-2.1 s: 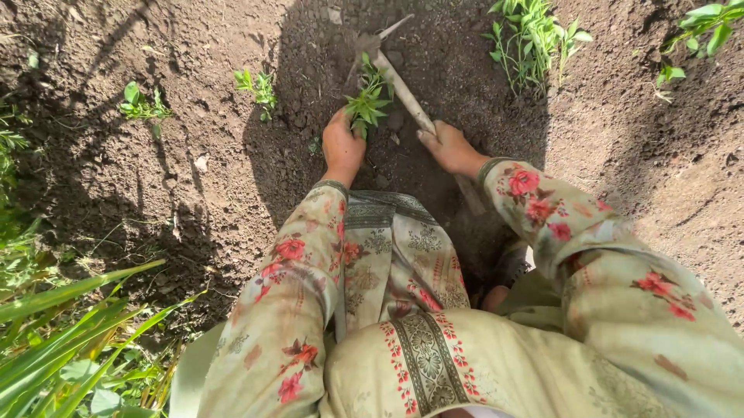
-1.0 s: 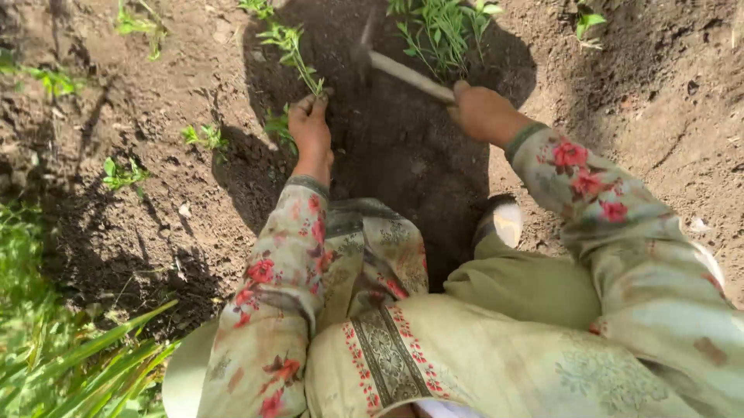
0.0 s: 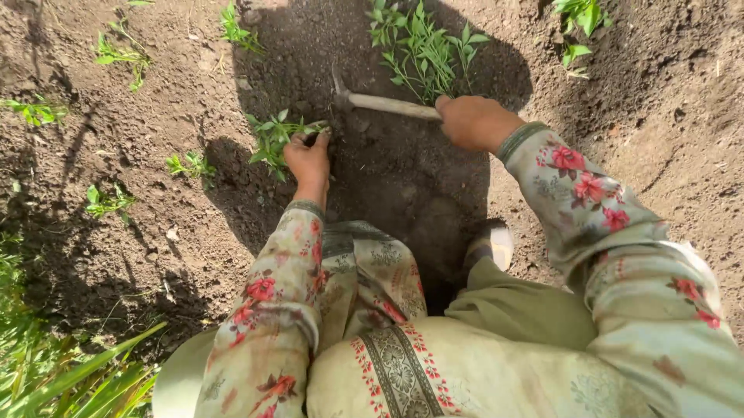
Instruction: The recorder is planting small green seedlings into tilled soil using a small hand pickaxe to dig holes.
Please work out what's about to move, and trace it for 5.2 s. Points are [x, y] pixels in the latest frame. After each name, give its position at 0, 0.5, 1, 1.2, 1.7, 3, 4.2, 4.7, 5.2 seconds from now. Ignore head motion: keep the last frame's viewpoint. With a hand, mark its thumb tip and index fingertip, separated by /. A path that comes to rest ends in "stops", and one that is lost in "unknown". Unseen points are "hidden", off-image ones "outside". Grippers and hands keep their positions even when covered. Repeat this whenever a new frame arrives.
small hand pickaxe with wooden handle: [393, 106] [411, 117] [418, 100] [376, 33] [365, 91] [467, 169] [455, 143] stops
small green seedling: [282, 130] [331, 96] [332, 103] [335, 104] [331, 108] [326, 116] stops
bunch of green seedlings: [430, 58] [430, 58] [430, 58] [430, 58] [430, 58] [430, 58] [393, 50] [445, 32] [398, 108]
left hand: [326, 123]/[321, 128] [356, 118]/[345, 119] [358, 125]/[346, 118] [363, 125]/[343, 109] [379, 135]/[347, 125] [342, 327]/[350, 313] unknown
right hand: [450, 130]/[451, 117] [445, 165]/[456, 155] [458, 160]/[466, 154] [422, 108]/[432, 103] [414, 146]/[425, 141] [500, 207]/[494, 202] [421, 85]/[421, 66] [444, 73]/[441, 60] [435, 154]/[431, 122]

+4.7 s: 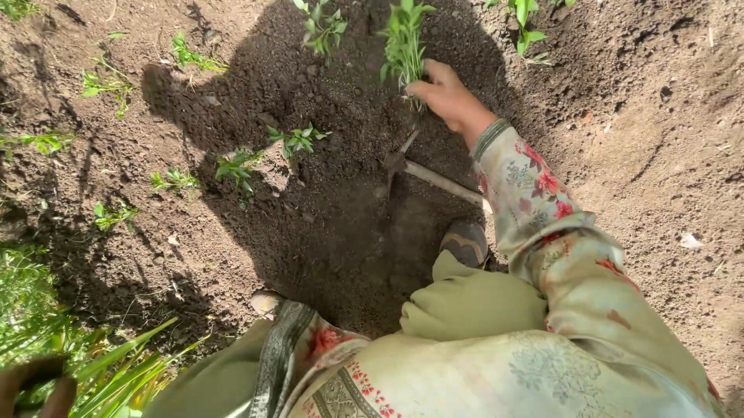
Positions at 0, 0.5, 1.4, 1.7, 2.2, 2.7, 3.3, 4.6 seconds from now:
bunch of green seedlings: [406, 49] [351, 134] [324, 168] [326, 166] [335, 158] [337, 153] stops
left hand: [54, 389]/[54, 347] [372, 155]/[379, 139] [356, 192]/[362, 173] [362, 191]/[364, 172] [364, 191]/[366, 173] [362, 180]/[359, 164] [383, 186]/[378, 168] [382, 178]/[373, 165]
right hand: [408, 90]/[407, 76] [385, 177]/[384, 145] [377, 197]/[374, 183] [377, 184]/[376, 175] [380, 189]/[383, 180] [391, 183]/[392, 178] [397, 187]/[397, 174] [407, 199]/[410, 176]

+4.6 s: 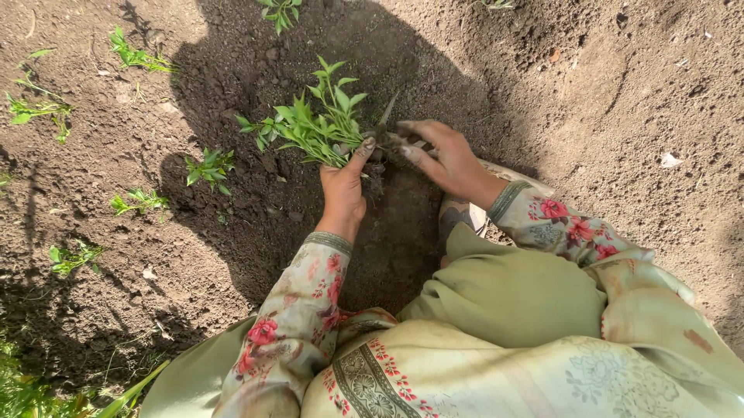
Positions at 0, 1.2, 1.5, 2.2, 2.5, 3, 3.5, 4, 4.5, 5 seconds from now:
small hand pickaxe with wooden handle: [395, 138] [432, 85] [445, 74] [441, 95] [449, 100] [457, 102] [402, 36] [386, 15] [233, 104] [245, 168]
bunch of green seedlings: [322, 122] [317, 100] [312, 99] [334, 76] [391, 67] [393, 68] [413, 105] [353, 139] [285, 194] [301, 219]
small green seedling: hidden hidden hidden hidden hidden hidden [426, 114] [400, 112] stops
left hand: [370, 145]/[357, 134] [359, 115]/[349, 112] [354, 116]/[342, 113] [370, 98]/[358, 94] [403, 100]/[392, 95] [402, 108]/[390, 97] [399, 146]/[394, 111] [368, 171]/[362, 154] [318, 196]/[323, 188] [319, 215]/[327, 200]
right hand: [403, 157]/[400, 133] [457, 115]/[463, 103] [455, 119]/[468, 114] [461, 144]/[470, 134] [462, 152]/[472, 147] [474, 159]/[484, 150] [437, 105]/[439, 87] [425, 85]/[434, 74] [331, 174]/[326, 164] [339, 197]/[341, 194]

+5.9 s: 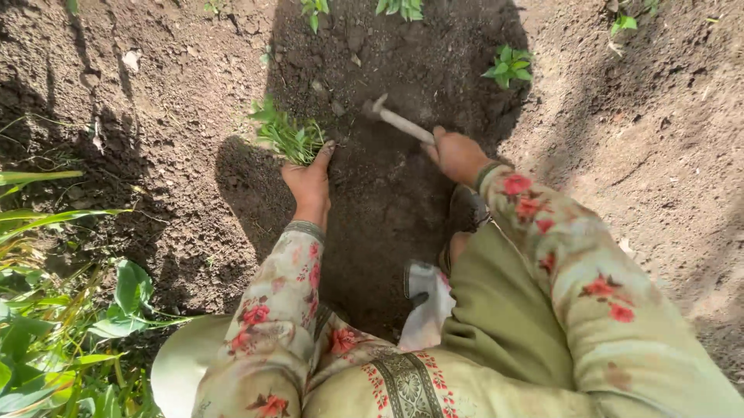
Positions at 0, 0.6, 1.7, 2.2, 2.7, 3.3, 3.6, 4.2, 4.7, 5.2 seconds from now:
small hand pickaxe with wooden handle: [407, 125] [432, 133] [408, 80] [451, 95] [454, 89] [468, 110] stops
bunch of green seedlings: [288, 134] [365, 94] [382, 104] [375, 106] [281, 101] [331, 145] [342, 131] [335, 124] [329, 131] [332, 131]
small green seedling: hidden hidden [393, 114] [387, 114] [376, 111] stops
left hand: [330, 144]/[319, 136] [389, 118]/[378, 113] [397, 141]/[378, 118] [392, 140]/[366, 111] [311, 138]/[311, 129] [340, 164]/[355, 160] [356, 177]/[356, 159] [337, 161]/[337, 151] [351, 167]/[349, 159] [359, 170]/[356, 164]
right hand: [426, 148]/[438, 142] [445, 159]/[455, 160] [417, 113]/[419, 117] [457, 124]/[464, 130] [460, 120]/[469, 126] [365, 186]/[369, 165] [370, 168]/[368, 159] [381, 163]/[378, 155] [373, 174]/[369, 168] [373, 173]/[373, 165]

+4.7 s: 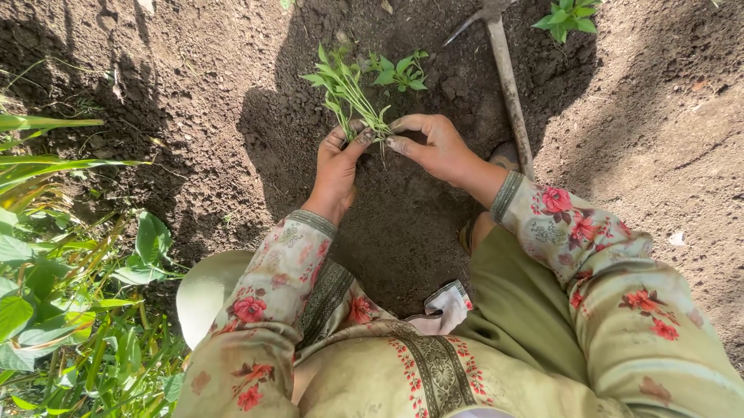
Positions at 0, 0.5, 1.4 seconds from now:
bunch of green seedlings: [346, 93] [350, 93] [161, 69]
left hand: [368, 134]/[367, 126] [377, 138]/[374, 131] [221, 95]/[214, 111]
right hand: [391, 143]/[388, 137] [391, 142]/[392, 134] [505, 125]/[515, 116]

